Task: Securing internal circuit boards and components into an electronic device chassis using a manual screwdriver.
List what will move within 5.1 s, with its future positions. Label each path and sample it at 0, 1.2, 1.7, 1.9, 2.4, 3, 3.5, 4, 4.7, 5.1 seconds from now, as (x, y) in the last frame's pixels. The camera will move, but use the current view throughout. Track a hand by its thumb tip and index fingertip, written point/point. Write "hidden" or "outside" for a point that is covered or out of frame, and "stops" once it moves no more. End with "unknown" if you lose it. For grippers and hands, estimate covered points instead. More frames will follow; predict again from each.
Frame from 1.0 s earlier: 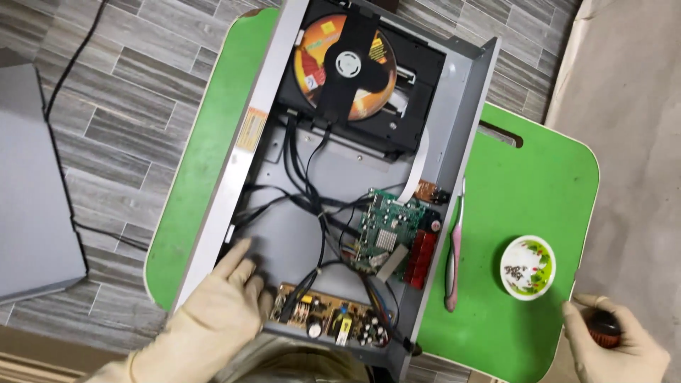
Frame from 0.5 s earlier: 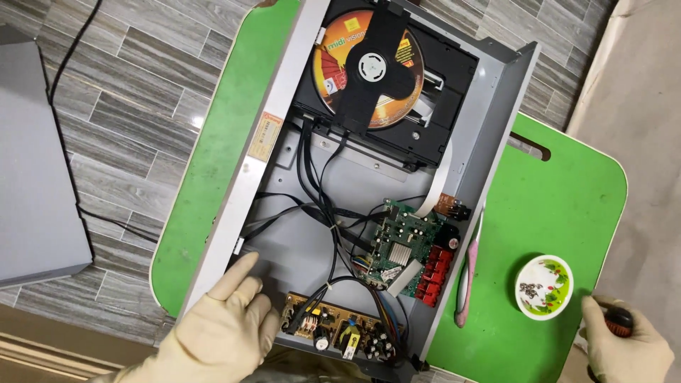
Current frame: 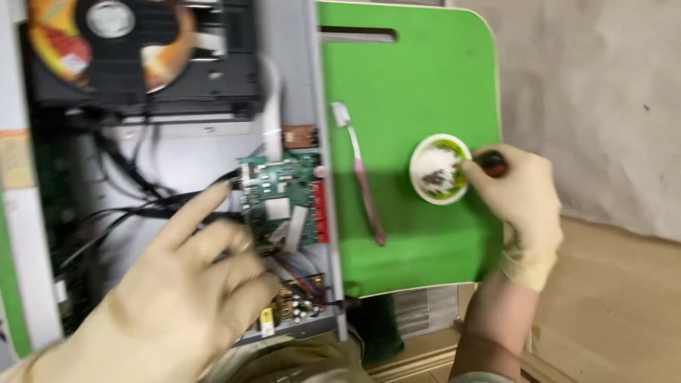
screwdriver with orange and black handle: (490, 164) (601, 270) (650, 337) (623, 342) (532, 338) (487, 271) (507, 288) (501, 257) (373, 152) (328, 125)
small metal screw: hidden hidden hidden hidden hidden (419, 195) (420, 202) (412, 157) (254, 133) (220, 130)
left hand: (266, 280)/(267, 288) (429, 190)/(423, 190) (441, 175)/(429, 188) (471, 178)/(460, 179) (461, 200)/(474, 170) (408, 207)/(424, 182) (412, 218)/(424, 174) (395, 252)/(404, 174) (150, 276)/(134, 228) (100, 304)/(48, 258)
right hand: (462, 164)/(469, 160) (566, 242)/(582, 237) outside/(667, 308) outside outside (539, 319)/(538, 292) (578, 374)/(551, 305) (581, 325)/(547, 271) (434, 135)/(435, 133) (374, 94)/(379, 95)

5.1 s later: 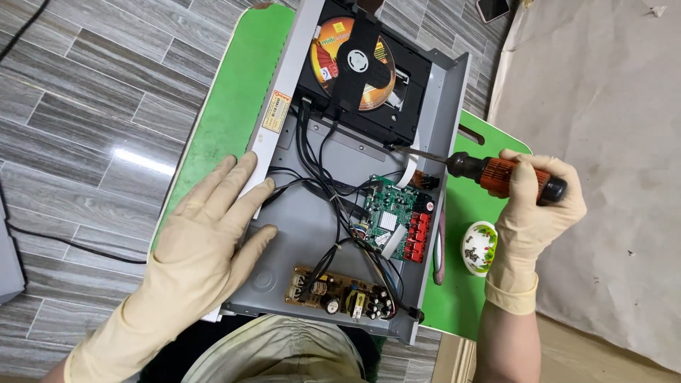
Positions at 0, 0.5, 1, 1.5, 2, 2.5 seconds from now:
screwdriver with orange and black handle: (477, 169) (474, 154) (469, 132) (473, 135) (473, 141) (473, 130)
small metal screw: (389, 147) (390, 145) (396, 145) (405, 146) (412, 146) (411, 147)
right hand: (526, 160)/(523, 162) (507, 137)/(518, 135) (485, 134)/(513, 105) (480, 135)/(501, 101) (490, 162)/(482, 124) (491, 139)/(482, 112)

